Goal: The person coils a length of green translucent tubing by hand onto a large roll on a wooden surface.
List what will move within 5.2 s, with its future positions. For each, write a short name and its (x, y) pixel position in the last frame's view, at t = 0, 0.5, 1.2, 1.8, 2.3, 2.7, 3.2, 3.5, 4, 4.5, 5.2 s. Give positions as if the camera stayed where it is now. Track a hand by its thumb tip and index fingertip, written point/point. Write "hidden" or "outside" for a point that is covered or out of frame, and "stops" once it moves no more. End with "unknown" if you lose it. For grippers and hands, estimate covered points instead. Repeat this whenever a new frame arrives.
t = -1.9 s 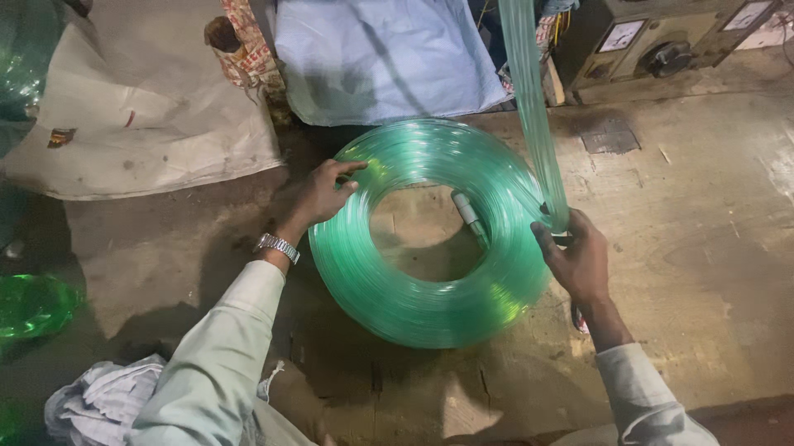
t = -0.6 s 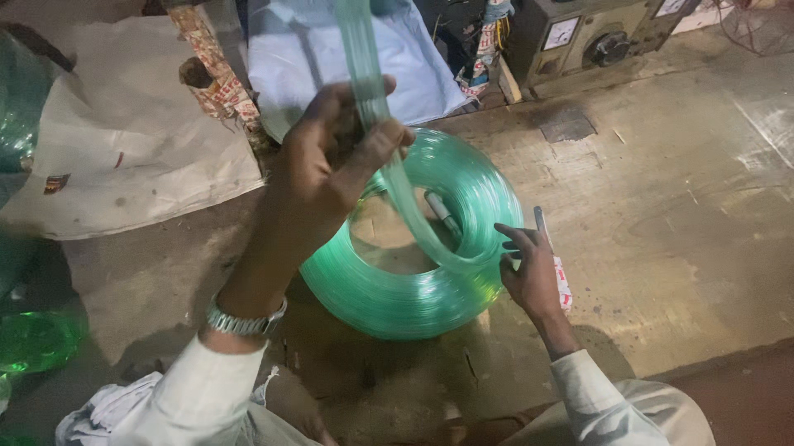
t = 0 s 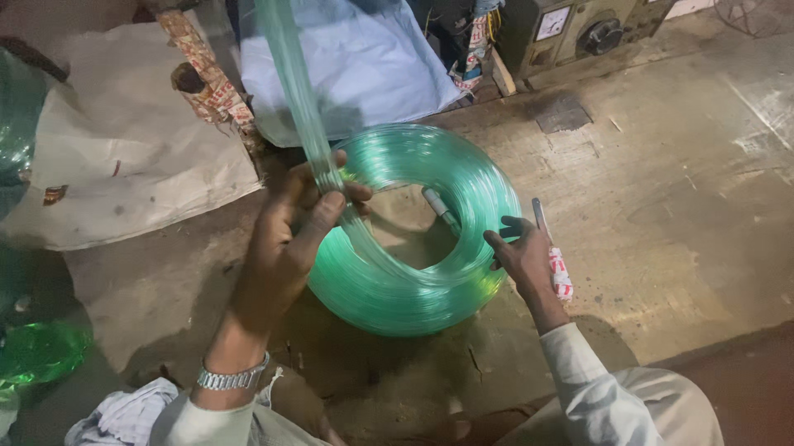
green translucent tubing: (347, 221) (344, 225) (327, 213) (306, 207) (307, 211) (293, 206) (294, 197) (296, 201) (298, 202) (301, 192) (311, 180)
left hand: (339, 197)/(348, 157) (336, 217)/(350, 181) (330, 232)/(344, 203) (321, 233)/(330, 216) (320, 237)/(328, 223) (307, 227)/(315, 215) (302, 220)/(296, 203) (302, 223)/(300, 207) (310, 224)/(301, 209) (315, 227)/(297, 203) (316, 227)/(312, 206)
right hand: (484, 231)/(501, 220) (487, 234)/(499, 218) (479, 261)/(495, 232) (458, 276)/(463, 255) (437, 312)/(424, 304) (418, 313)/(412, 300) (383, 312)/(371, 299) (391, 314)/(377, 306) (383, 310)/(370, 298) (383, 309)/(370, 297) (383, 305)/(363, 287)

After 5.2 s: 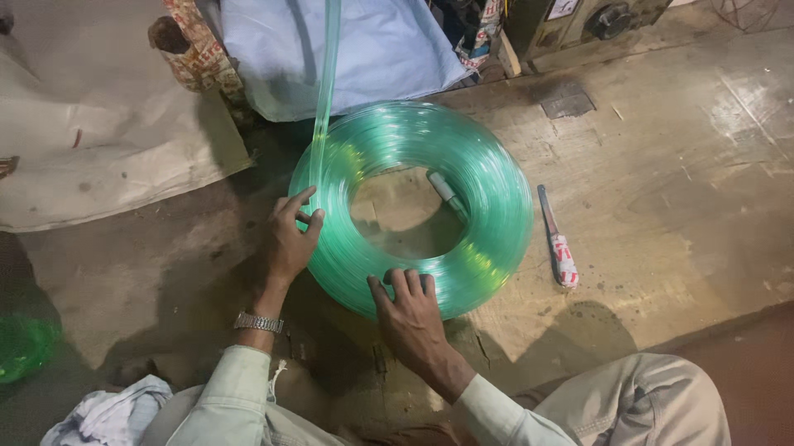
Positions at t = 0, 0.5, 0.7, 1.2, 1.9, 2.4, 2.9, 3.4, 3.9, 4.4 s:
green translucent tubing: (316, 161) (317, 159) (316, 149) (324, 115) (346, 111) (385, 105) (408, 107) (441, 113) (461, 122) (493, 134)
left hand: (319, 212)/(314, 189) (316, 207)/(315, 187) (313, 200)/(313, 182) (315, 173)/(319, 155) (309, 171)/(317, 158) (310, 171)/(320, 156) (313, 171)/(321, 155) (311, 174)/(322, 155) (305, 169)/(311, 152) (319, 165)/(332, 150)
right hand: (395, 297)/(374, 278) (386, 135)/(387, 114) (355, 35)/(370, 1) outside outside (483, 28)/(482, 23) (481, 69)/(487, 67) (490, 100)/(492, 95) (491, 127)/(500, 114) (508, 126)/(517, 111)

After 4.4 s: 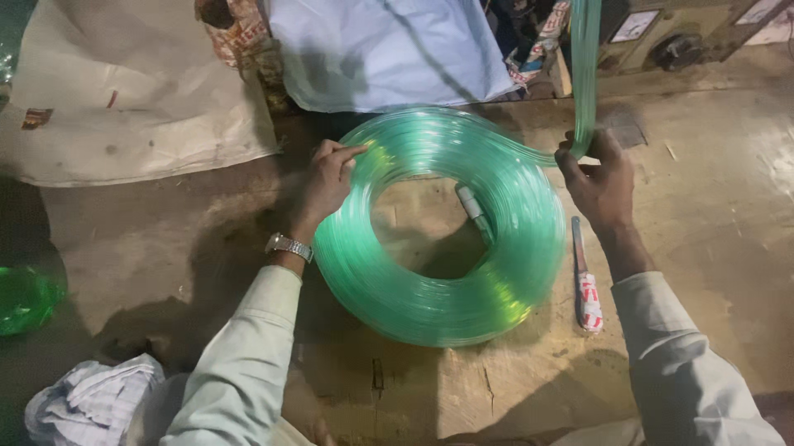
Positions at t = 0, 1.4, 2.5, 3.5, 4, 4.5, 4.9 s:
green translucent tubing: (540, 157) (527, 187) (466, 214) (451, 247) (420, 204) (395, 210) (386, 210)
left hand: (350, 161)/(365, 148) (585, 70)/(558, 13) (534, 151)/(525, 113) (506, 215)/(505, 199) (461, 258)/(468, 269) (418, 269)/(423, 244) (394, 271)/(406, 249)
right hand: (559, 151)/(570, 136) (546, 241)/(553, 212) (549, 230)/(566, 210) (553, 243)/(560, 218) (543, 256)/(558, 233) (536, 271)/(554, 247) (528, 288)/(549, 265)

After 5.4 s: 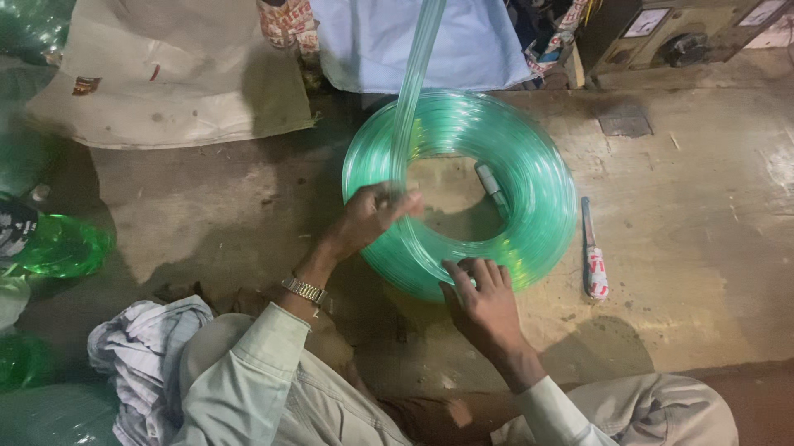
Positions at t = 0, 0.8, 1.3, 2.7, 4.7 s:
green translucent tubing: (398, 167) (364, 155) (360, 160) (356, 143) (396, 91)
left hand: (417, 197)/(419, 203) (386, 184)/(388, 174) (377, 195)/(379, 189) (363, 172)/(343, 146) (354, 153)/(363, 136)
right hand: (446, 283)/(444, 264) (459, 291)/(460, 278) (459, 293)/(457, 285) (403, 272)/(392, 248) outside

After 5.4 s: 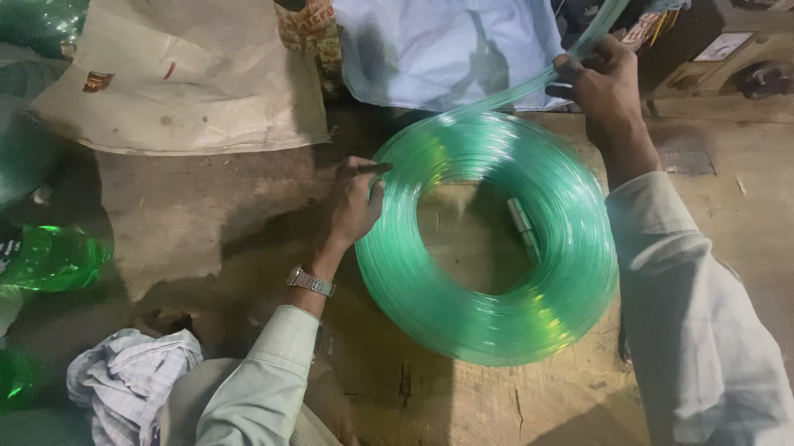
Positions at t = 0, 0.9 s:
green translucent tubing: (484, 107) (511, 111)
right hand: (555, 56)/(561, 53) (557, 91)/(564, 85)

